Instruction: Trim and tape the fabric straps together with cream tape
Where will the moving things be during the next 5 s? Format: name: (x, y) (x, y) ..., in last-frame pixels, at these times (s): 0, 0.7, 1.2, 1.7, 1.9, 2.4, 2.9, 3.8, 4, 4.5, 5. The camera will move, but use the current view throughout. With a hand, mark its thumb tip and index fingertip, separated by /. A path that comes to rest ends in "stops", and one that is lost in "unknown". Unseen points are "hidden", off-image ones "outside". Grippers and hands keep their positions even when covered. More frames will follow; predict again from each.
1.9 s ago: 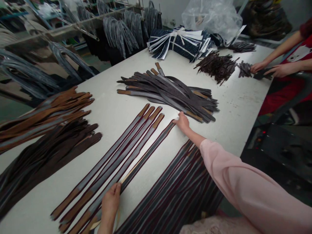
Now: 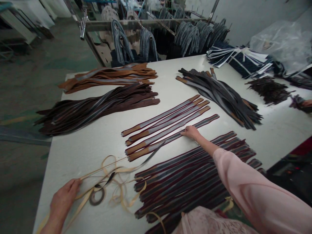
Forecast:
cream tape strip: (100, 174) (95, 176) (110, 168) (102, 176) (97, 179) (94, 182) (101, 175) (95, 180) (91, 183) (93, 182) (90, 183)
small metal thread snips: (185, 129) (184, 129) (185, 128) (184, 127) (184, 128) (146, 145) (145, 146) (129, 153) (128, 155) (127, 155) (129, 162)
right hand: (182, 134)/(186, 134) (180, 134)/(186, 133) (181, 134)/(186, 132) (181, 134)/(186, 132) (181, 134)/(186, 132) (148, 149)/(151, 150) (142, 152)/(145, 152) (127, 162)/(132, 156) (125, 163)/(132, 154) (125, 160)/(129, 154) (134, 167)/(131, 161)

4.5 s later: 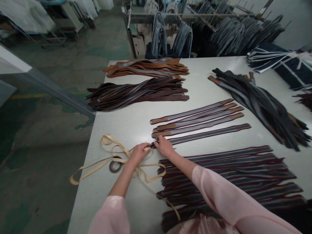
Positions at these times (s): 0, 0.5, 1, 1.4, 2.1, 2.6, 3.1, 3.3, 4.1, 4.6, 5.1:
grey strap with maroon edges and tan ends: (198, 127) (198, 127) (198, 127) (198, 127) (197, 131) (203, 130) (205, 133) (219, 129) stops
cream tape strip: (122, 155) (120, 155) (121, 155) (121, 152) (130, 145) (132, 142) (130, 138) (141, 137) (160, 146) (169, 147) (175, 141)
small metal thread snips: (157, 139) (158, 146) (155, 148) (161, 144) (220, 124) (223, 122) (227, 118) (228, 117) (273, 126) (269, 128) (279, 129)
left hand: (150, 150)/(151, 147) (147, 147)/(147, 151) (150, 149)/(149, 152) (150, 143)/(150, 146) (180, 138)/(179, 140) (181, 129)/(178, 131) (173, 125)/(172, 129) (207, 120)/(203, 126) (271, 136)/(262, 140) (284, 136)/(282, 139) (268, 136)/(261, 138)
right hand: (155, 143)/(158, 139) (162, 151)/(160, 145) (157, 151)/(157, 148) (164, 146)/(164, 142) (219, 128)/(214, 127) (224, 117)/(217, 115) (224, 119)/(218, 118) (227, 121)/(221, 120) (275, 136)/(259, 132) (270, 134)/(258, 134) (274, 130)/(273, 132)

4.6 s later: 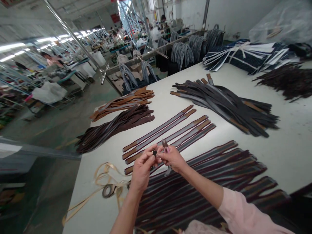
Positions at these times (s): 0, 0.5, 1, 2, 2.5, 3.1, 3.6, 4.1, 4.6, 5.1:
cream tape strip: (111, 179) (142, 152) (170, 142) (157, 147) (141, 157) (143, 154) (133, 163) (117, 174) (104, 181) (96, 182)
small metal thread snips: (165, 146) (187, 139) (215, 119) (209, 115) (195, 128) (194, 129) (184, 132) (176, 139) (176, 139) (166, 146)
left hand: (155, 156)/(159, 158) (176, 150)/(175, 152) (167, 150)/(165, 153) (167, 147)/(166, 151) (163, 149)/(162, 152) (140, 162)/(141, 163) (134, 169)/(135, 169) (118, 177)/(119, 176) (100, 185)/(99, 184) unknown
right hand: (157, 154)/(159, 153) (181, 143)/(182, 144) (209, 122)/(210, 125) (208, 118)/(210, 116) (194, 130)/(197, 130) (192, 131)/(196, 131) (183, 135)/(184, 135) (175, 144)/(178, 143) (173, 145)/(178, 144) (167, 149)/(169, 148)

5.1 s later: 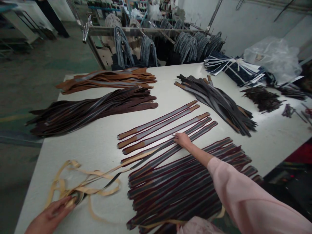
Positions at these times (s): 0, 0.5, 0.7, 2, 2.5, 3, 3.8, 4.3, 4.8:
cream tape strip: (96, 178) (89, 182) (89, 182) (89, 182) (74, 197) (70, 197) (98, 178) (111, 169) (70, 193)
small metal thread snips: (175, 136) (173, 136) (174, 136) (174, 138) (174, 137) (173, 138) hidden hidden (146, 151)

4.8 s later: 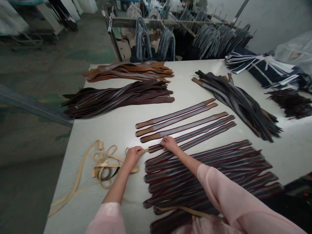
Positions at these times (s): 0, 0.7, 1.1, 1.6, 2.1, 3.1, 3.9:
grey strap with maroon edges and tan ends: (191, 144) (191, 144) (191, 144) (191, 144) (191, 144) (198, 146) (209, 142)
grey strap with maroon edges and tan ends: (190, 135) (190, 135) (190, 135) (190, 135) (190, 135) (196, 142) (198, 145)
grey strap with maroon edges and tan ends: (184, 127) (184, 127) (184, 127) (184, 127) (184, 127) (184, 127) (197, 131)
grey strap with maroon edges and tan ends: (177, 120) (177, 120) (177, 120) (177, 120) (177, 120) (177, 120) (190, 124)
grey strap with maroon edges and tan ends: (175, 114) (175, 114) (175, 114) (175, 114) (175, 114) (175, 114) (187, 119)
cream tape strip: (107, 162) (104, 162) (106, 160) (108, 156) (110, 157) (140, 144) (165, 118)
small metal thread snips: (162, 140) (159, 139) (154, 142) (156, 151) (150, 150) hidden hidden
left hand: (144, 150)/(144, 153) (122, 158)/(121, 160) (126, 155)/(125, 158) (127, 152)/(126, 155) (127, 160)/(125, 163) (165, 143)/(162, 142) (170, 122)/(166, 123)
right hand: (161, 143)/(162, 144) (154, 148)/(160, 141) (151, 149)/(154, 144) (158, 155)/(159, 152) (153, 153)/(153, 151) (224, 130)/(219, 129) (223, 116)/(219, 114)

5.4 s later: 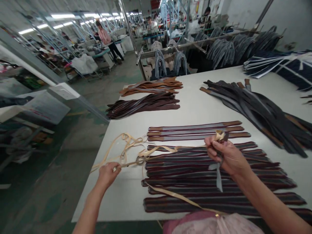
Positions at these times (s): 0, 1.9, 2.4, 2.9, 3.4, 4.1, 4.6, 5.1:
cream tape strip: (134, 148) (209, 204) (275, 200) (274, 184) (283, 193) (305, 205) (298, 206) (256, 174)
small metal thread snips: (219, 138) (246, 183) (308, 194) (299, 176) outside outside outside outside
right hand: (215, 143)/(214, 142) (248, 193)/(241, 189) (306, 199)/(296, 198) (296, 185)/(276, 167) (302, 188)/(292, 177) outside/(303, 182) (305, 197)/(294, 181) outside

